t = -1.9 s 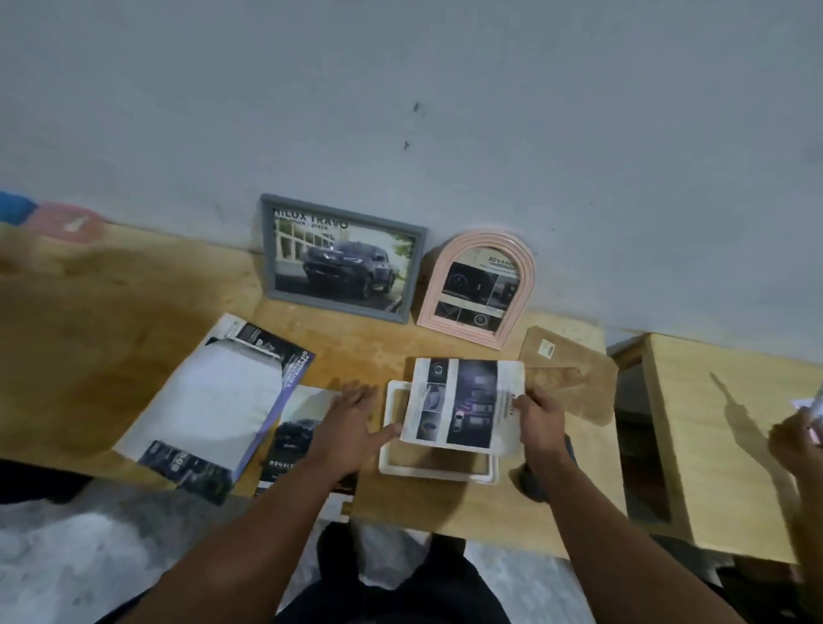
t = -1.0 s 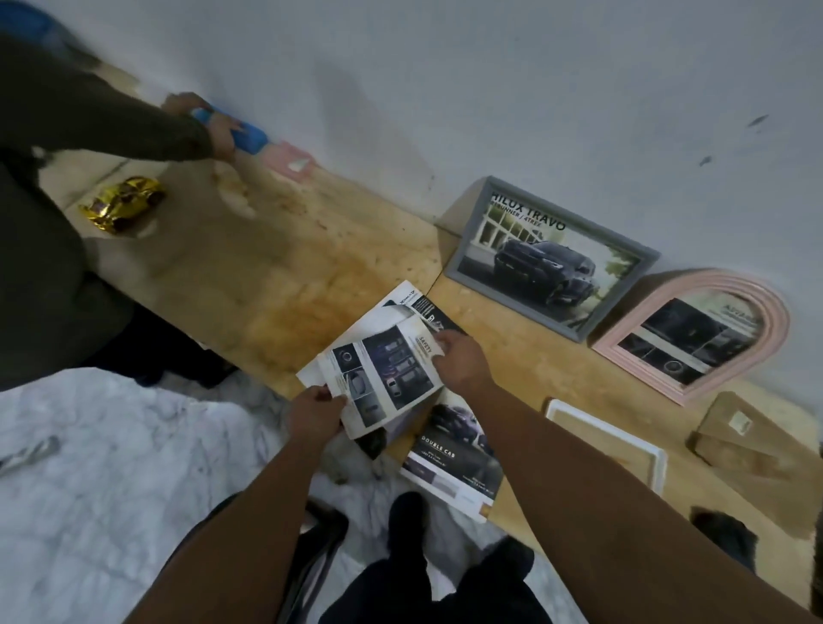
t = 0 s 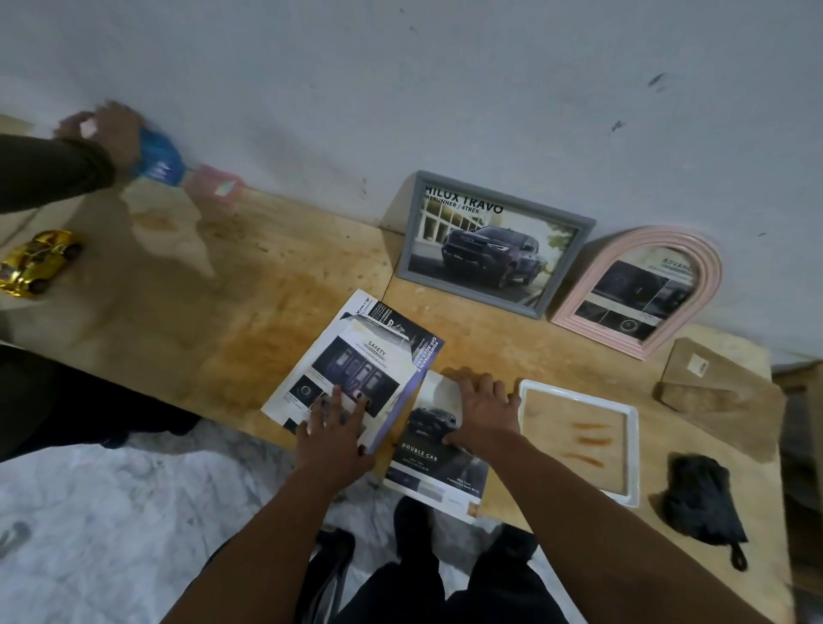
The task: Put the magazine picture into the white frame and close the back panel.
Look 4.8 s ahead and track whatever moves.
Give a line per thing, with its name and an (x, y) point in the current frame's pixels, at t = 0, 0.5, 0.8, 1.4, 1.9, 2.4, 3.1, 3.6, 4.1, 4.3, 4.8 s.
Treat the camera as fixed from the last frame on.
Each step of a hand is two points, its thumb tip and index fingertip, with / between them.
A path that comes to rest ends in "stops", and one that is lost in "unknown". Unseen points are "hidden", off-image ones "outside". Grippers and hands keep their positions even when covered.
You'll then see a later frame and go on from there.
magazine picture of pickup trucks: (442, 444) (477, 429) (565, 422) (577, 442) (574, 442) (564, 443) (564, 443) (564, 443) hidden hidden hidden
brown frame back panel: (721, 398) (721, 398) (721, 398) (721, 398) (721, 398) (711, 396) (738, 415) (603, 433) (585, 438) (579, 441) (572, 442)
left hand: (374, 452)/(360, 393) (427, 408)/(411, 404) (528, 398)/(517, 411) (553, 441)/(518, 425) (559, 446)/(547, 431) (551, 437)/(531, 418) (548, 437)/(524, 410) (549, 454)/(522, 431) (570, 457)/(540, 437) (561, 456)/(532, 437) (554, 461)/(525, 422)
right hand: (445, 442)/(461, 374) (531, 403)/(519, 394) (629, 432)/(624, 422) (648, 458)/(650, 458) (697, 425)/(697, 415) (748, 418)/(777, 435) (809, 452)/(821, 433) (678, 454)/(674, 422) (633, 467)/(652, 423) (621, 474)/(648, 432) (615, 476)/(623, 415)

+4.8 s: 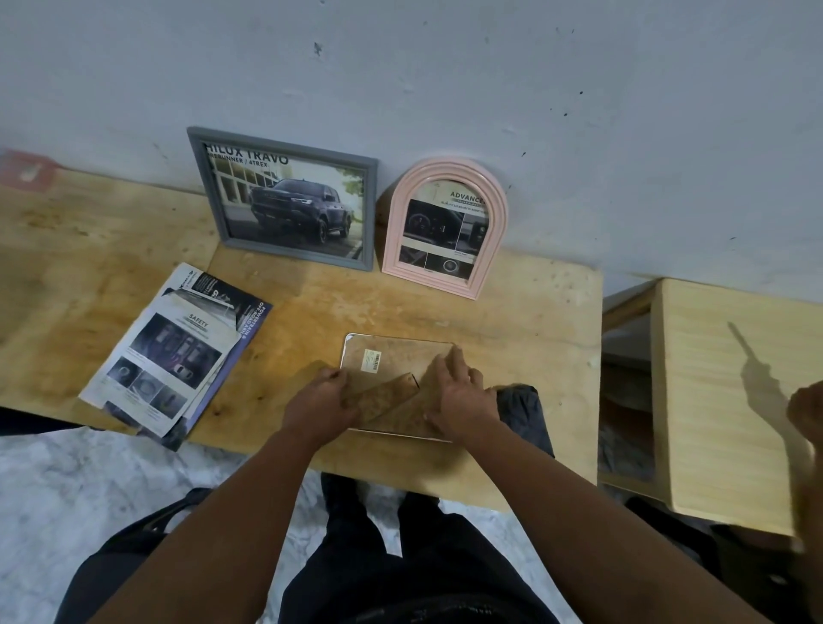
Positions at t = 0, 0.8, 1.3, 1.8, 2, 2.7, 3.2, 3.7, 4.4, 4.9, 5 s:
white picture frame: (397, 387) (397, 387) (397, 387) (397, 387) (397, 387) (397, 387) (397, 387) (397, 387) (395, 372) (369, 353) (369, 359)
brown frame back panel: (397, 387) (399, 388) (398, 387) (398, 386) (397, 387) (397, 387) (397, 387) (397, 387) (396, 369) hidden hidden
black cloth: (523, 418) (523, 418) (523, 418) (523, 418) (523, 418) (523, 418) (523, 418) (523, 418) (523, 418) (523, 418) (508, 430)
left hand: (362, 409)/(345, 374) (367, 424)/(366, 354) (365, 419)/(364, 356) (362, 421)/(357, 368) (363, 419)/(370, 350) (356, 419)/(358, 365) (346, 417)/(345, 365) (345, 419)/(348, 355) (347, 402)/(365, 363) (331, 349)/(335, 356) (328, 360)/(332, 365)
right hand: (428, 415)/(441, 356) (441, 424)/(444, 362) (439, 417)/(442, 361) (431, 425)/(437, 364) (431, 433)/(429, 380) (439, 431)/(429, 390) (442, 433)/(433, 389) (434, 430)/(429, 385) (462, 377)/(453, 389) (519, 386)/(540, 385) (503, 400)/(544, 401)

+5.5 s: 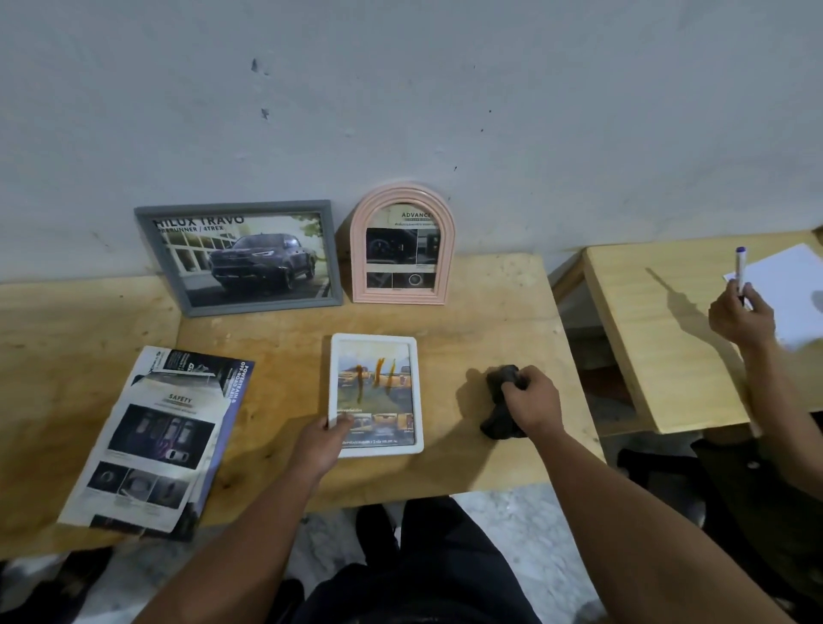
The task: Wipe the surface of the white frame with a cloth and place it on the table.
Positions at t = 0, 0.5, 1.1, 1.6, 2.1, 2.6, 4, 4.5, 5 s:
black cloth: (505, 403) (440, 405) (382, 419) (384, 418) (375, 405) (354, 395) (386, 361) (350, 380) (347, 373)
left hand: (353, 411)/(340, 421) (391, 404)/(385, 370) (357, 385)/(353, 395) (385, 395)/(388, 390) (370, 399)/(367, 386) (376, 390)/(361, 375) (360, 455)/(325, 388) stops
right hand: (508, 387)/(512, 388) (451, 383)/(431, 379) (404, 415)/(395, 399) (397, 414)/(374, 397) (380, 395)/(384, 367) (373, 410)/(372, 414) (393, 357)/(390, 359) (357, 389)/(361, 380) (359, 370)/(356, 371)

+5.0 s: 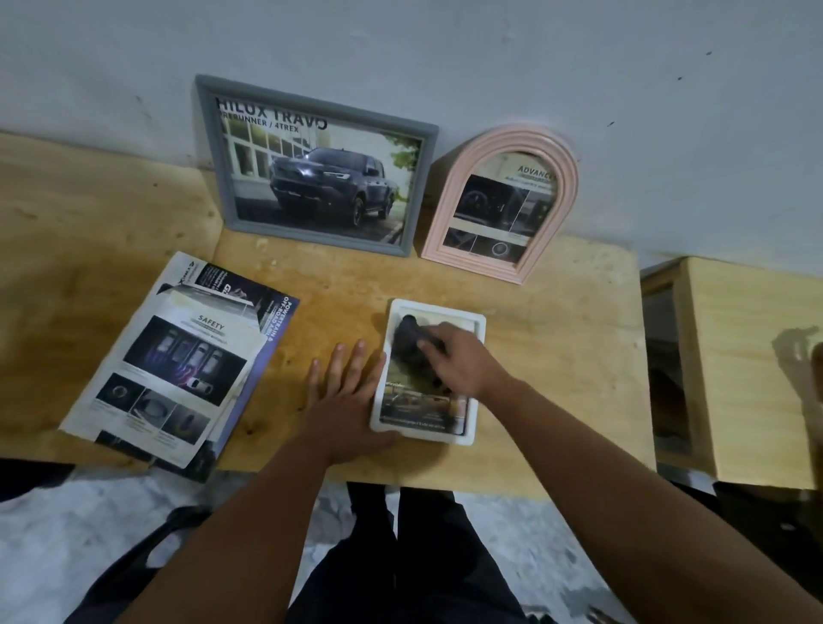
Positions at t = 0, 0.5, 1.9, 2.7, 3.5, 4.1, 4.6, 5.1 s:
black cloth: (411, 342) (398, 407) (422, 377) (428, 414) (453, 392) (448, 411) (414, 413) (441, 319)
right hand: (424, 341)/(417, 341) (407, 416)/(396, 405) (435, 403)/(425, 385) (440, 425)/(428, 414) (463, 395)/(447, 380) (455, 417)/(444, 407) (424, 428)/(418, 415) (443, 327)/(441, 317)

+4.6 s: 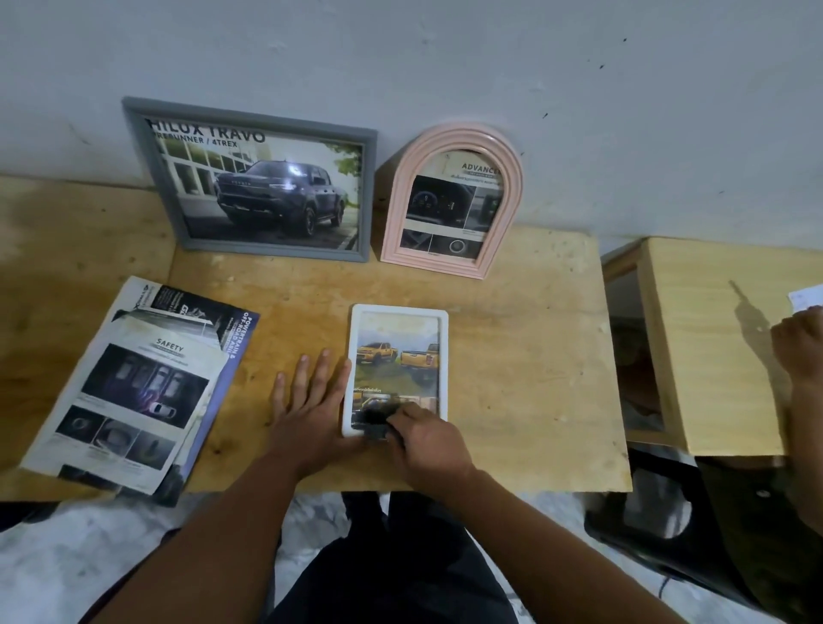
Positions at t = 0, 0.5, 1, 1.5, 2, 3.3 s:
black cloth: (378, 418) (400, 322) (385, 313) (388, 374) (358, 395) (526, 421)
left hand: (379, 438)/(343, 361) (375, 436)/(344, 359) (376, 436)/(345, 361) (375, 437)/(343, 360) (373, 433)/(343, 363) (368, 387)/(366, 372)
right hand: (390, 433)/(385, 419) (404, 329)/(403, 320) (397, 325)/(392, 312) (404, 375)/(391, 359) (374, 409)/(368, 397) (429, 387)/(443, 370)

